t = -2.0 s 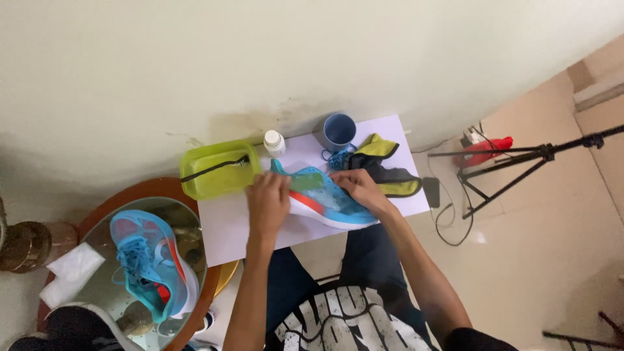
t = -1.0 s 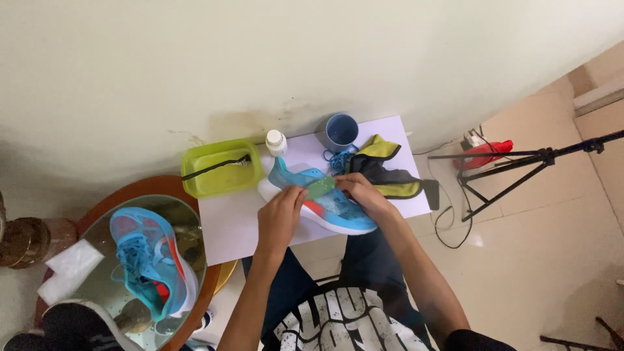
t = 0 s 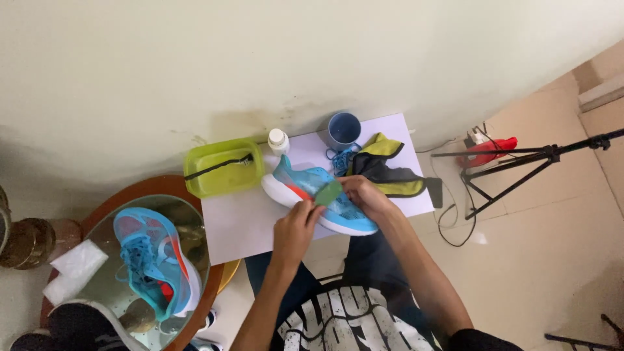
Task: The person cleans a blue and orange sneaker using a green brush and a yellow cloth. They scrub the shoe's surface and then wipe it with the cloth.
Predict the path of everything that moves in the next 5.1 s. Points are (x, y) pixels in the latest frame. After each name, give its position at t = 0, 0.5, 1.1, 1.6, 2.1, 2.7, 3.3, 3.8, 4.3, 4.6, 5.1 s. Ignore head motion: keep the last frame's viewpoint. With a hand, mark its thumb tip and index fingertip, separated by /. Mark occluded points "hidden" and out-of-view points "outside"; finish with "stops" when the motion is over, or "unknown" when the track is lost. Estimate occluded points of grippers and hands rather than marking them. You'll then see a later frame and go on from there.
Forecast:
blue and orange sneaker without laces: (320, 198) (318, 201) (317, 203) (317, 205) (313, 204) (305, 212) (305, 206) (307, 204) stops
green brush: (323, 198) (304, 191) (314, 206) (285, 197) (227, 176) (228, 175) (223, 181) (231, 185) (299, 205) (304, 211) (296, 202)
left hand: (326, 210)/(314, 215) (305, 201)/(295, 207) (313, 215)/(303, 218) (285, 207)/(277, 209) (223, 178)/(218, 179) (224, 176)/(221, 177) (220, 193)/(216, 183) (226, 199)/(223, 187) (296, 217)/(290, 215) (300, 222)/(293, 223) (295, 214)/(288, 214)
right hand: (334, 190)/(321, 183) (325, 192)/(315, 181) (326, 197)/(319, 185) (327, 198)/(319, 183) (322, 196)/(312, 186) (316, 197)/(300, 192) (317, 191)/(303, 185) (319, 189)/(305, 184) (325, 187)/(312, 187) stops

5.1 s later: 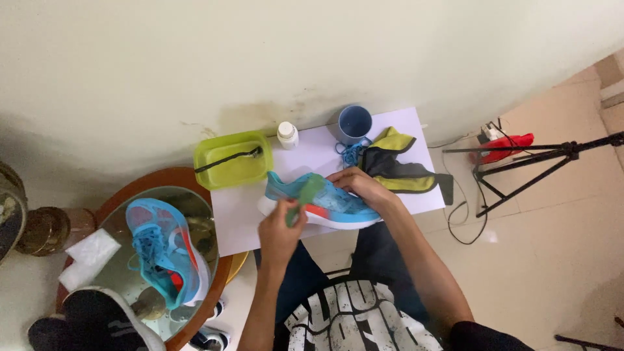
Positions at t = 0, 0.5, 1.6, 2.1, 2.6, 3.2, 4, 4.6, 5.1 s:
green brush: (305, 197) (303, 204) (286, 205) (288, 208) (303, 209) (305, 205) (309, 211) (314, 212) (302, 197)
left hand: (304, 209)/(297, 209) (299, 216)/(290, 216) (282, 214)/(276, 216) (283, 216)/(278, 217) (301, 220)/(294, 219) (302, 217)/(296, 219) (306, 220)/(293, 225) (314, 223)/(300, 223) (300, 208)/(291, 214)

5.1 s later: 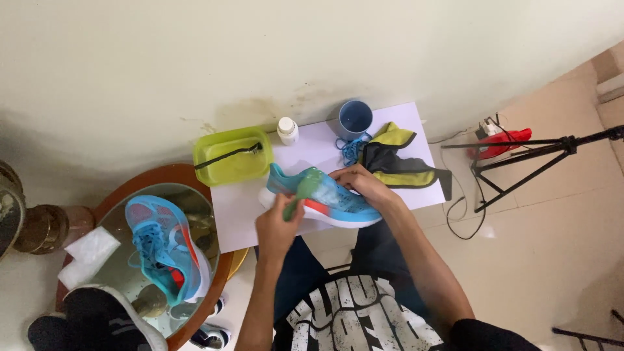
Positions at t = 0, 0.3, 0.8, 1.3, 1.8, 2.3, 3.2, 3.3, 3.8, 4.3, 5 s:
green brush: (303, 191) (294, 189) (320, 200) (307, 197) (321, 192) (343, 203) (333, 203) (317, 197) (290, 187) (320, 194) (320, 191)
left hand: (302, 202)/(292, 208) (293, 202)/(283, 205) (318, 212)/(309, 215) (306, 206)/(297, 210) (320, 202)/(314, 201) (338, 214)/(333, 210) (331, 211)/(325, 210) (317, 209)/(310, 209) (280, 181)/(280, 182) (311, 185)/(310, 187) (313, 181)/(311, 183)
right hand: (337, 183)/(320, 178) (337, 183)/(319, 178) (341, 182)/(324, 174) (339, 179)/(323, 171) (342, 173)/(324, 168) (344, 146)/(324, 169) (347, 144)/(326, 168) (346, 145)/(328, 166) (338, 147)/(321, 164) stops

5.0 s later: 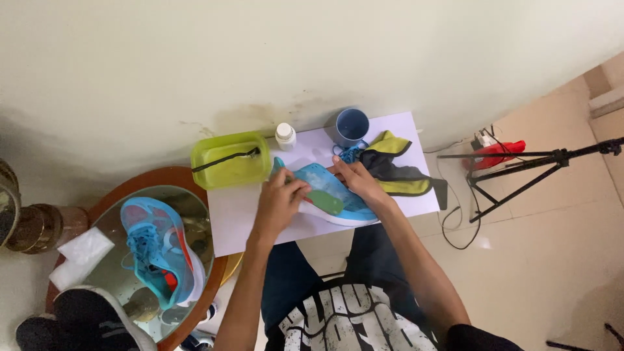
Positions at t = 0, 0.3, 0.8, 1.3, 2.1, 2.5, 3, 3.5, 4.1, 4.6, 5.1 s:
blue and orange sneaker without laces: (321, 193) (321, 193) (320, 194) (319, 192) (320, 195) (319, 196) (321, 198) (324, 201) (326, 205) (320, 205) (320, 198)
green brush: (317, 198) (294, 189) (315, 198) (274, 177) (318, 197) (314, 197) (293, 186) (234, 175) (227, 175) (233, 175) (233, 175)
left hand: (310, 188)/(307, 190) (284, 180)/(283, 183) (309, 188)/(305, 190) (258, 168)/(259, 172) (304, 195)/(306, 195) (297, 196)/(300, 195) (277, 191)/(277, 190) (220, 185)/(219, 189) (228, 185)/(217, 177) (224, 189)/(200, 186) (288, 176)/(292, 181)
right hand: (331, 154)/(318, 172) (328, 153)/(317, 173) (328, 155)/(316, 175) (330, 154)/(316, 171) (336, 155)/(319, 173) (334, 154)/(316, 174) (335, 156)/(317, 175) (335, 178)/(329, 191) (348, 187)/(338, 196) (334, 182)/(324, 187) (318, 159)/(318, 177)

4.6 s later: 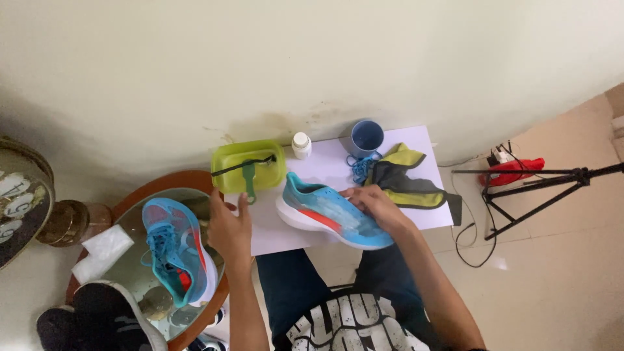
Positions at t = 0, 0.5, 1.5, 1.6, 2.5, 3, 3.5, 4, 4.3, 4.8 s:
yellow and dark grey cloth: (403, 178) (403, 178) (408, 187) (410, 185) (308, 212) (342, 170) (324, 174) (324, 180) (326, 177) (339, 194)
left hand: (241, 192)/(218, 189) (302, 183)/(306, 189) (306, 169)/(314, 184) (304, 169)/(313, 184) (282, 179)/(286, 184) (279, 177)/(295, 182) (307, 177)/(306, 174) (307, 172)/(305, 170) (307, 172)/(306, 171) (322, 188)/(320, 187)
right hand: (347, 191)/(337, 196) (332, 169)/(331, 186) (429, 179)/(422, 173) (437, 177)/(429, 178) (311, 216)/(313, 204) (350, 166)/(351, 172) (302, 180)/(322, 177) (308, 207)/(318, 181) (308, 202)/(316, 183) (318, 215)/(320, 180)

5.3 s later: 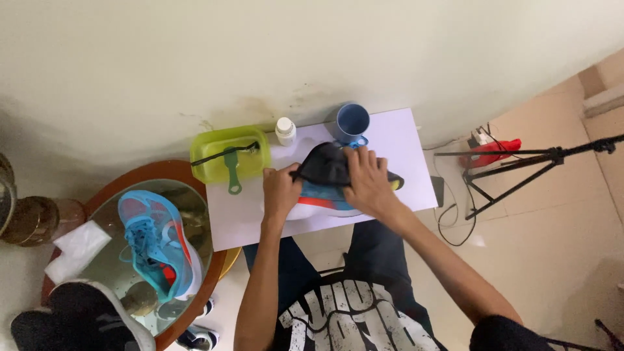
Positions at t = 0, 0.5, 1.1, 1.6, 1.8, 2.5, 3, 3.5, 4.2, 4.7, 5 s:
blue and orange sneaker without laces: (322, 197) (320, 199) (330, 184) (330, 195) (330, 197) (328, 194) (313, 198) (317, 193) (302, 198) stops
green brush: (232, 170) (232, 170) (232, 170) (232, 170) (232, 170) (232, 170) (232, 168) (230, 166) (232, 168) (253, 181) (261, 197)
yellow and dark grey cloth: (339, 168) (357, 183) (333, 193) (386, 173) (384, 168) (410, 159) stops
left hand: (299, 180)/(303, 175) (312, 162)/(302, 179) (308, 161)/(301, 178) (315, 173)/(307, 176) (316, 177)/(312, 181) (321, 169)/(317, 173) (244, 175)/(222, 165) (228, 181)/(222, 168) (231, 190)/(225, 167) (244, 198)/(244, 184) (257, 211)/(254, 198)
right hand: (348, 194)/(345, 154) (361, 208)/(352, 178) (305, 199)/(299, 201) (373, 162)/(372, 150) (394, 147)/(398, 138) (331, 188)/(336, 194) (328, 192)/(328, 206) (322, 178)/(322, 192) (306, 205)/(301, 209) (295, 217)/(299, 230) (299, 208)/(309, 238)

